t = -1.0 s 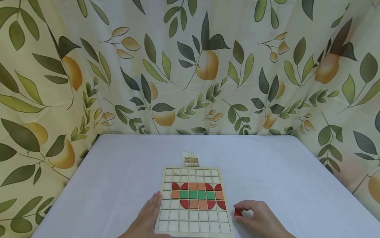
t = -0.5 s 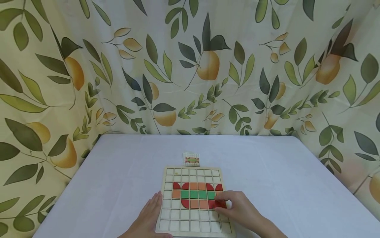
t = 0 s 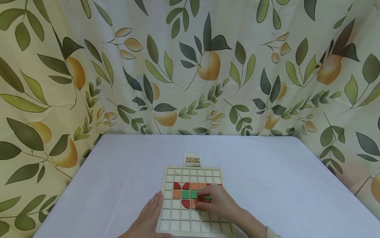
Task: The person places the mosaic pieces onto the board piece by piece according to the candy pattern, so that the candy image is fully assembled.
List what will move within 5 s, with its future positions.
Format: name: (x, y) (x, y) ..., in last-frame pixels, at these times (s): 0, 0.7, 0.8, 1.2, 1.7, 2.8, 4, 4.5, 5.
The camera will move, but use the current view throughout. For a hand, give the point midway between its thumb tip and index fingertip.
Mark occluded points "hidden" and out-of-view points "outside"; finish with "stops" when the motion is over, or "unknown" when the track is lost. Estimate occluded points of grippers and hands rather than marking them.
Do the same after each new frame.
red quarter-circle mosaic piece: (201, 200) (189, 197) (189, 197) (188, 199) (188, 199) (187, 199) (175, 202) stops
right hand: (203, 200) (191, 199) (191, 199) (194, 200) (194, 201) (192, 201) (181, 202) stops

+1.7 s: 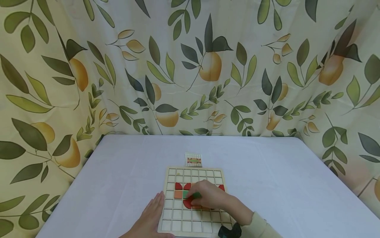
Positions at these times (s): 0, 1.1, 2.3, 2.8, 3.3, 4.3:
red quarter-circle mosaic piece: (189, 199) (188, 200) (177, 202) stops
right hand: (195, 202) (194, 202) (183, 202) stops

